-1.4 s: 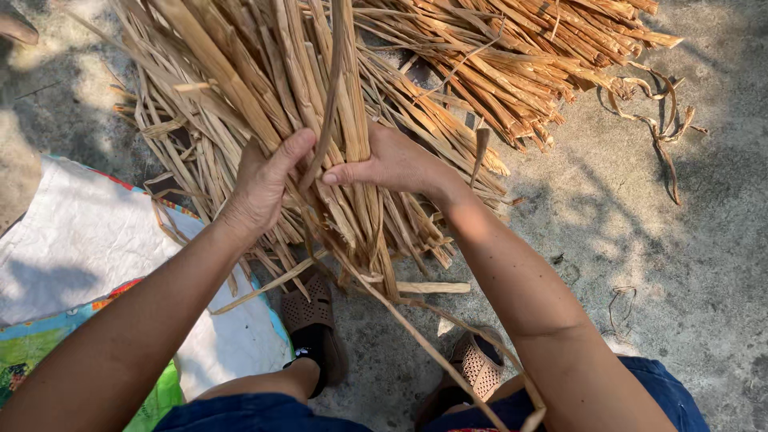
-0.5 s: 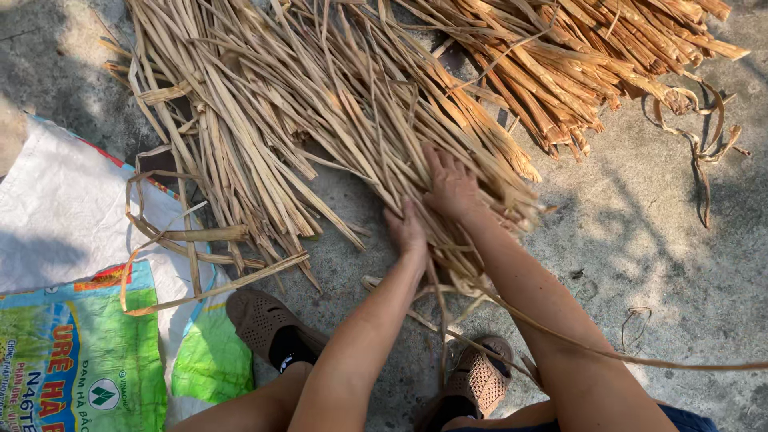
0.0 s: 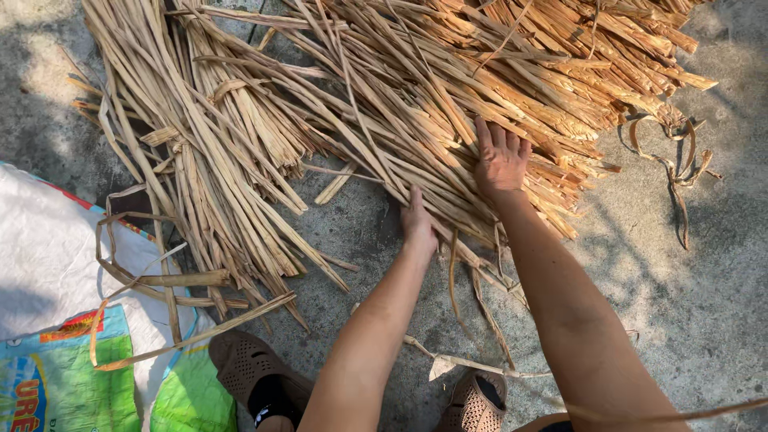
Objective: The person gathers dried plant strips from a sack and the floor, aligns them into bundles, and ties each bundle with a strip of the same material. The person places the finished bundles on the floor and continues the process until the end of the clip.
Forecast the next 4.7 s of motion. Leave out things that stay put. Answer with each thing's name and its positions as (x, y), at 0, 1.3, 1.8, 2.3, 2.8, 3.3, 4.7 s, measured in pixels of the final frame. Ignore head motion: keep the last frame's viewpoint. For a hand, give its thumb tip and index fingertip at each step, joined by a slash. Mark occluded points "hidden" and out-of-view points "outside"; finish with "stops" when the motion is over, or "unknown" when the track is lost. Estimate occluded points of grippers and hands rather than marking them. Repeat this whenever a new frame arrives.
large loose bundle of dried strips: (414, 132) (434, 141) stops
small handful of dried strips: (192, 138) (192, 138) (192, 138) (177, 146) (217, 111) (399, 129) (387, 148)
thick bundle of dried strips: (180, 162) (180, 162) (180, 162) (180, 162) (180, 162) (180, 162) (192, 95)
dried binding strip: hidden hidden hidden hidden (167, 144) (167, 144) outside
left hand: (413, 177)/(416, 187) (296, 189)/(255, 176) (298, 206)/(234, 197) (258, 209)/(222, 198) (286, 185)/(232, 163) (415, 236)/(397, 209) (196, 315)/(154, 273)
right hand: (486, 145)/(479, 105) (404, 211)/(398, 194) (357, 253)/(352, 233) (367, 246)/(362, 233) (367, 245)/(361, 230) (385, 207)/(393, 187) (396, 189)/(393, 172)

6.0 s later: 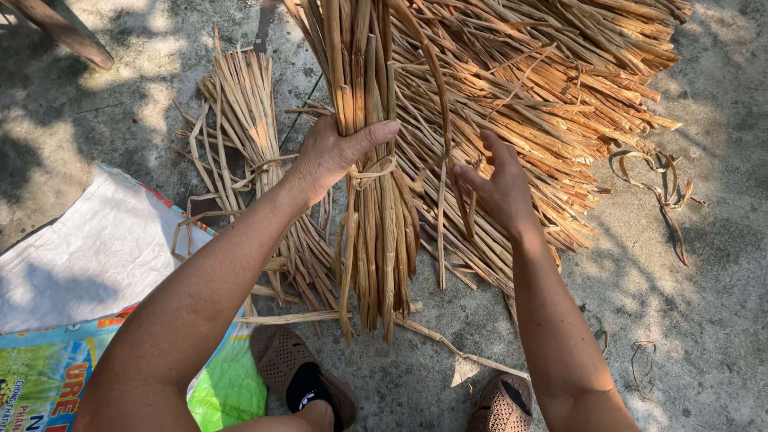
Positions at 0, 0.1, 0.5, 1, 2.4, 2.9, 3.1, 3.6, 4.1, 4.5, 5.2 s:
thick bundle of dried strips: (366, 132) (366, 125) (343, 133) (377, 141) (399, 148) (376, 145) (340, 127) (357, 128) (397, 131) (357, 124) (433, 157)
dried binding strip: (372, 172) (375, 173) (357, 159) (384, 186) (395, 199) (406, 200) (367, 199) (370, 235) (408, 208) (414, 232) (595, 188)
left hand: (391, 135)/(379, 126) (396, 137)/(388, 127) (373, 113)/(363, 108) (405, 135)/(396, 125) (429, 163)/(420, 140) (405, 155)/(393, 142) (372, 104)/(363, 99) (391, 109)/(377, 97) (432, 135)/(404, 104) (380, 117)/(375, 96) (414, 113)/(431, 94)
right hand: (458, 169)/(484, 136) (462, 155)/(479, 126) (400, 202)/(389, 192) (400, 197)/(409, 175) (413, 204)/(425, 203) (437, 218)/(449, 218) (402, 252)/(408, 255) (390, 294)/(397, 287) (411, 187)/(415, 192) (451, 166)/(453, 175) (648, 142)/(650, 127)

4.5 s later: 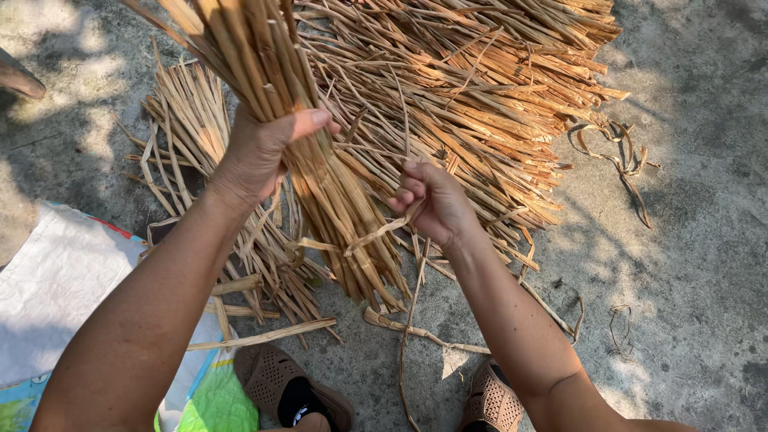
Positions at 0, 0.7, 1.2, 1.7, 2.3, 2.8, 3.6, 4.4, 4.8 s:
thick bundle of dried strips: (300, 132) (378, 159) (371, 184) (371, 184) (371, 184) (371, 184) hidden hidden hidden
flared bundle of dried strips: (222, 180) (222, 180) (222, 180) (222, 180) (220, 184) (135, 69) (382, 119) (377, 129) (379, 161)
dried binding strip: (382, 232) (552, 165) hidden hidden hidden hidden hidden hidden hidden
dried binding strip: (226, 180) (226, 180) (226, 180) (226, 180) hidden hidden (378, 172) (395, 173) (417, 179)
left hand: (324, 122)/(318, 99) (352, 116)/(371, 93) (328, 224)/(317, 211) (184, 209)/(173, 201) (242, 215)/(264, 196) (167, 125)/(118, 99) (413, 102)/(407, 56) (418, 119)/(400, 71) (415, 148)/(388, 98)
right hand: (409, 161)/(412, 170) (593, 115)/(594, 101) (426, 181)/(416, 170) (414, 248)/(389, 215) (423, 261)/(396, 230) (406, 253)/(391, 224) (411, 157)/(415, 131) (421, 160)/(429, 161) (434, 176)/(434, 177)

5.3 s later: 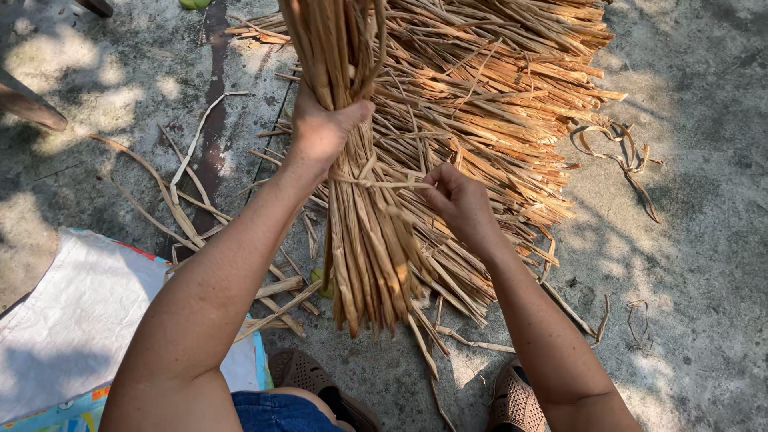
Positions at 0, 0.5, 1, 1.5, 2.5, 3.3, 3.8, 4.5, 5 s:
flared bundle of dried strips: (346, 138) (334, 117) (340, 117) (405, 146) (373, 208) stops
dried binding strip: (384, 184) (385, 187) (379, 201) (426, 223) (463, 188) hidden hidden hidden hidden
bunch of bent leftover dried strips: (210, 240) (210, 240) (210, 240) (210, 240) (210, 240) (210, 240) (219, 230) (219, 248) (346, 274)
left hand: (371, 109)/(342, 77) (353, 83)/(323, 52) (349, 71)/(309, 43) (431, 123)/(398, 89) (371, 265)/(346, 264) (222, 311)/(195, 314) (281, 252)/(221, 257) (254, 256)/(241, 251) (364, 307)/(360, 309)
right hand: (417, 191)/(425, 193) (402, 222)/(414, 233) (413, 244)/(421, 238) (426, 197)/(439, 189) (445, 205)/(431, 196) (420, 272)/(402, 266) (414, 278)/(400, 271) (406, 276)/(394, 269) (413, 263)/(417, 262)

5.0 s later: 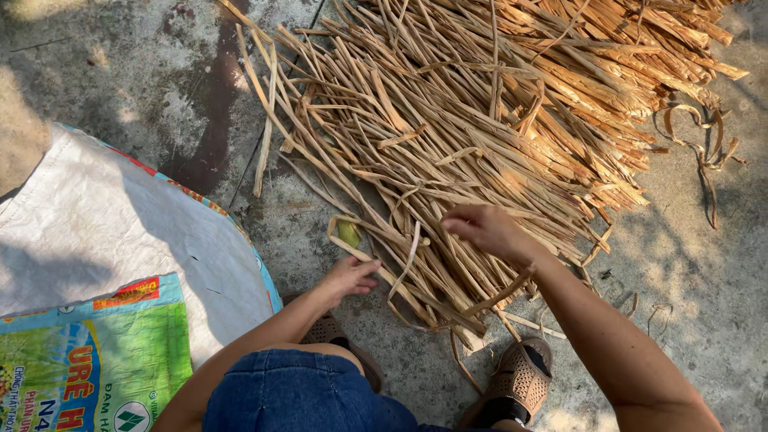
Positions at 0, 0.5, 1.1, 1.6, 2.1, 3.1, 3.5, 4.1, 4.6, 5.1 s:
long pale dried strip: (266, 120) (270, 71) (265, 84) (344, 200) (357, 223) hidden hidden hidden hidden hidden
bent dried strip: (372, 266) (372, 266) (372, 266) (372, 266) (366, 289) (364, 266) (366, 277) (314, 217) (360, 268) hidden
left hand: (382, 261)/(374, 259) (280, 180)/(264, 165) (282, 176)/(275, 170) (397, 299)/(401, 296) (385, 308)/(378, 321) (372, 270)/(369, 278) (334, 231)/(336, 242) (252, 172)/(258, 170) (366, 278)/(353, 265) (287, 279)/(245, 252)
right hand: (449, 228)/(450, 226) (450, 314)/(463, 294) (471, 247)/(473, 244) (415, 236)/(417, 227) (436, 262)/(441, 238) (422, 241)/(423, 211) (434, 220)/(434, 206) (398, 275)/(405, 265) (434, 226)/(442, 199) (433, 210)/(435, 190)

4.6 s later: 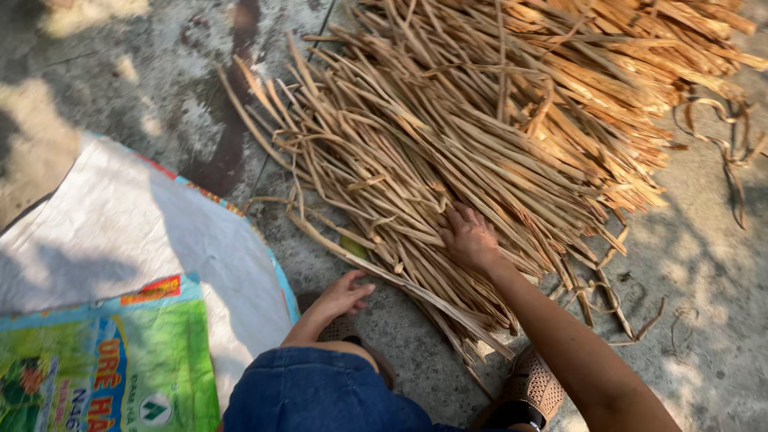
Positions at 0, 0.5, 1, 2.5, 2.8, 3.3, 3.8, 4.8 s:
green and white fertilizer sack: (132, 294) (132, 294) outside (226, 167) (227, 109) (181, 166) outside hidden
left hand: (378, 280)/(365, 267) (301, 281)/(260, 255) (290, 249)/(284, 237) (316, 245)/(294, 220) (324, 222)/(288, 187) (238, 278)/(221, 255) (77, 405)/(86, 326) unknown
right hand: (445, 228)/(453, 201) (443, 212)/(445, 191) (358, 251)/(360, 212) (336, 260)/(323, 232) (308, 273)/(294, 232) (376, 265)/(376, 251) (356, 312)/(361, 294) outside

